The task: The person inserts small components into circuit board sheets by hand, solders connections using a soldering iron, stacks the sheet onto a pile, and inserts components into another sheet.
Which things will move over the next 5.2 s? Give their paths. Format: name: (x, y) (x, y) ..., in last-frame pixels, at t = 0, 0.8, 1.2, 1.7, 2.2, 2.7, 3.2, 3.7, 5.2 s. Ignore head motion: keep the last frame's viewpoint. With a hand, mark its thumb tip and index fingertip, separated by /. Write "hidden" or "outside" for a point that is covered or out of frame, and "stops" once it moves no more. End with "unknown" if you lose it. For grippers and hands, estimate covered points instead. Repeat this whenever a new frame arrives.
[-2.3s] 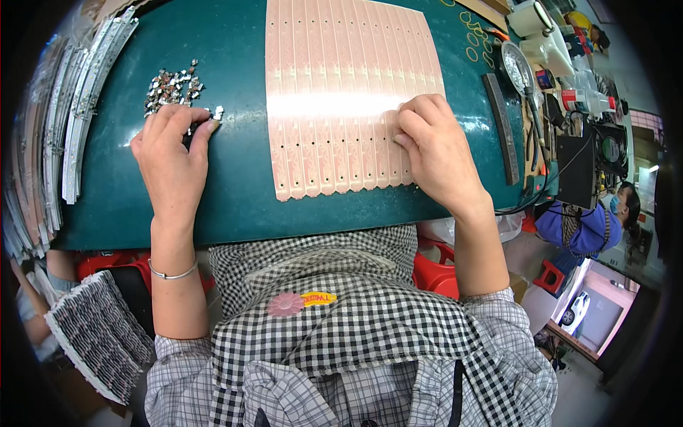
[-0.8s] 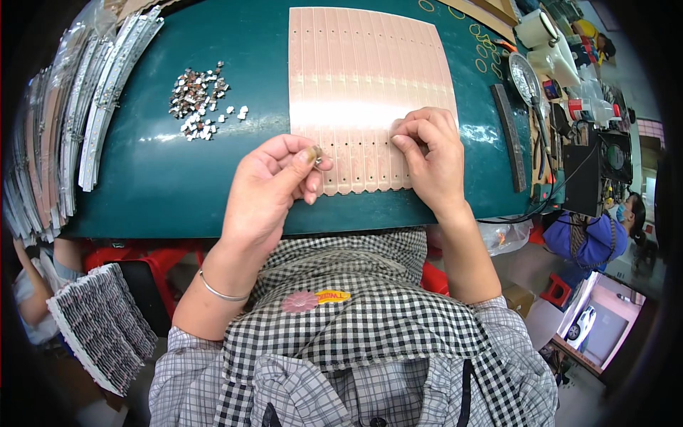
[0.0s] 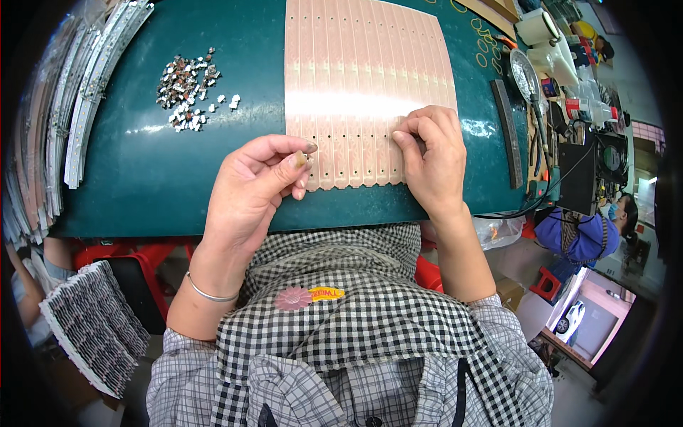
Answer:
left hand: (300, 156)/(310, 146) (337, 179)/(341, 153) (236, 107)/(233, 101) (232, 108)/(233, 102) (286, 130)/(295, 132) (338, 160)/(349, 159) (343, 180)/(349, 174) (351, 178)/(357, 174) (296, 160)/(304, 148)
right hand: (398, 136)/(405, 132) (351, 181)/(354, 175) (389, 134)/(393, 129) (387, 136)/(391, 133) (354, 148)/(357, 135) (348, 171)/(352, 160) (351, 193)/(354, 185) (362, 188)/(371, 182) (356, 155)/(359, 141)

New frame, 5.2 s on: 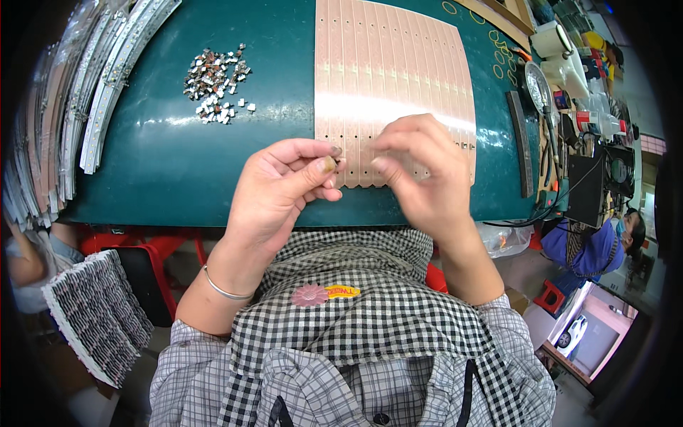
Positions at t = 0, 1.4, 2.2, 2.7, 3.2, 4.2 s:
small bunch of silver components: (217, 111) (217, 111) (217, 111) (253, 135) stops
left hand: (325, 158)/(333, 147) (274, 126)/(268, 123) (342, 164)/(335, 134) (260, 141)/(258, 121) (267, 125)/(266, 118) (264, 151)/(258, 127)
right hand: (382, 157)/(386, 144) (391, 139)/(393, 132) (353, 174)/(345, 161) (383, 140)/(384, 134) (378, 138)/(380, 135) (377, 138)/(382, 133)

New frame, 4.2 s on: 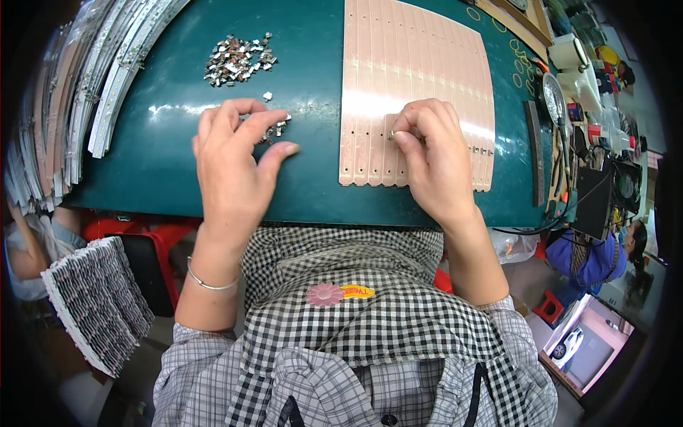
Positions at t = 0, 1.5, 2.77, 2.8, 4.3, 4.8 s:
small bunch of silver components: (276, 128) (237, 125) stops
left hand: (284, 145)/(280, 119) (346, 157)/(345, 135) (314, 139)/(312, 125) (315, 142)/(315, 128) (280, 130)/(278, 118) (309, 174)/(324, 167)
right hand: (399, 138)/(405, 134) (365, 158)/(372, 148) (362, 146)/(364, 131) (356, 151)/(359, 133) (361, 135)/(363, 132) (504, 133)/(506, 121)

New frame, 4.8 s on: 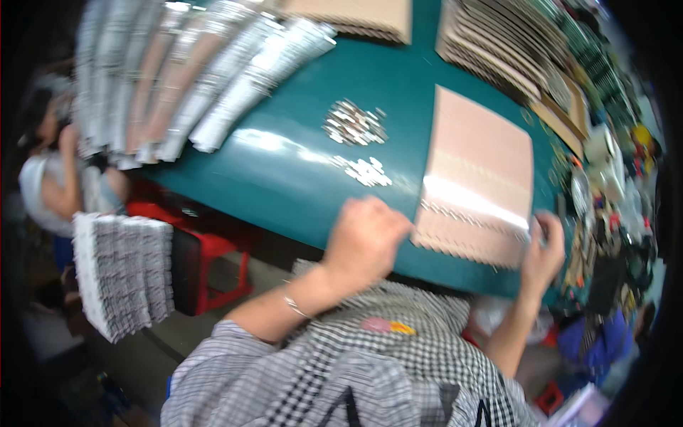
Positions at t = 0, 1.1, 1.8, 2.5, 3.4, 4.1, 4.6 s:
pink and white circuit board sheet: (478, 176) (510, 218) (517, 221) (528, 225) (529, 215) (524, 210) (528, 226)
left hand: (393, 232)/(406, 229) (420, 211)/(428, 194) (420, 196)/(413, 181) (433, 197)/(410, 162) (457, 209)/(457, 173) (466, 212)/(460, 183) (453, 223)/(459, 180)
right hand: (536, 226)/(539, 217) (562, 281)/(573, 263) (567, 272)/(574, 253) (573, 267)/(591, 236) (583, 274)/(583, 242) (580, 270)/(582, 248) (572, 260)/(584, 244)

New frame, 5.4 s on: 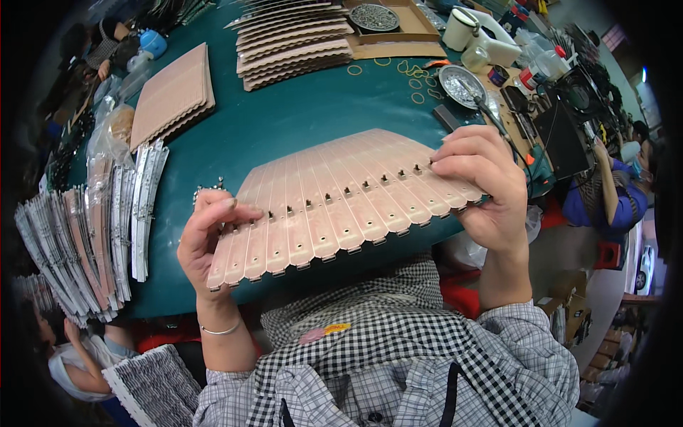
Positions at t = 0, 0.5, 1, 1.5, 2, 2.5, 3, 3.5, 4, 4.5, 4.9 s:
pink and white circuit board sheet: (336, 195) (347, 193) (348, 191) (344, 197) (346, 197) (344, 197) (346, 197) (345, 193) (348, 191) (421, 103) (371, 151)
left hand: (260, 250)/(234, 200) (266, 250)/(229, 195) (268, 237)/(236, 196) (259, 250)/(227, 204) (260, 251)/(226, 200) (251, 251)/(221, 200) (250, 248)/(222, 200) (255, 244)/(224, 196) (277, 248)/(234, 195) (311, 225)/(299, 209) (335, 243)/(337, 252)
right hand: (446, 198)/(441, 168) (449, 193)/(447, 165) (459, 204)/(448, 176) (437, 197)/(436, 163) (433, 196)/(441, 167) (432, 193)/(445, 167) (432, 199)/(444, 169) (456, 291)/(464, 155) (401, 293)/(437, 240) (504, 149)/(499, 177) (421, 196)/(403, 218)

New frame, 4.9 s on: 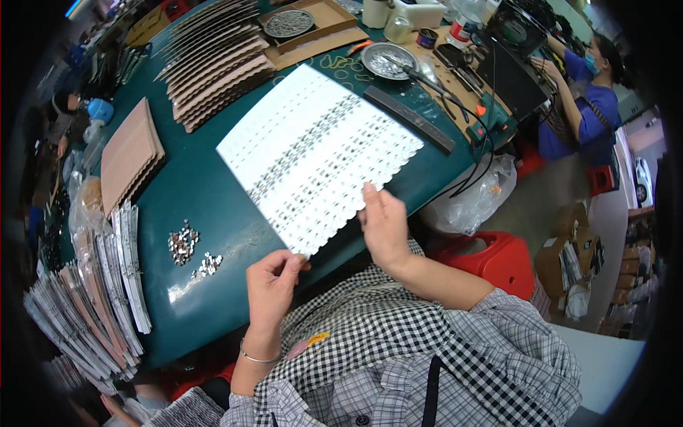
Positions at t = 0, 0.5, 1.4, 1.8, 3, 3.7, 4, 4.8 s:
pink and white circuit board sheet: (315, 155) (301, 176) stops
dark flat metal bar: (411, 117) (411, 117) (332, 176) (322, 187) (329, 178) stops
soldering iron: (440, 89) (440, 89) (440, 89) (440, 89) (440, 89) (462, 114) (459, 163) (445, 165)
thin solder wire: hidden hidden hidden hidden (159, 348) (359, 175) (363, 173) (374, 166)
left hand: (298, 253)/(304, 261) (274, 259)/(279, 273) (308, 332)/(305, 317) (281, 352)/(277, 345) (86, 357)/(88, 348) (347, 185)/(350, 176) (359, 180)/(365, 172) (362, 173)/(365, 169)
right hand: (366, 184)/(356, 209) (351, 219)/(359, 237) (349, 174)/(334, 156) (334, 192)/(323, 176) (409, 208)/(398, 194) (455, 107)/(461, 108) (456, 164)/(457, 155) (433, 173)/(437, 157)

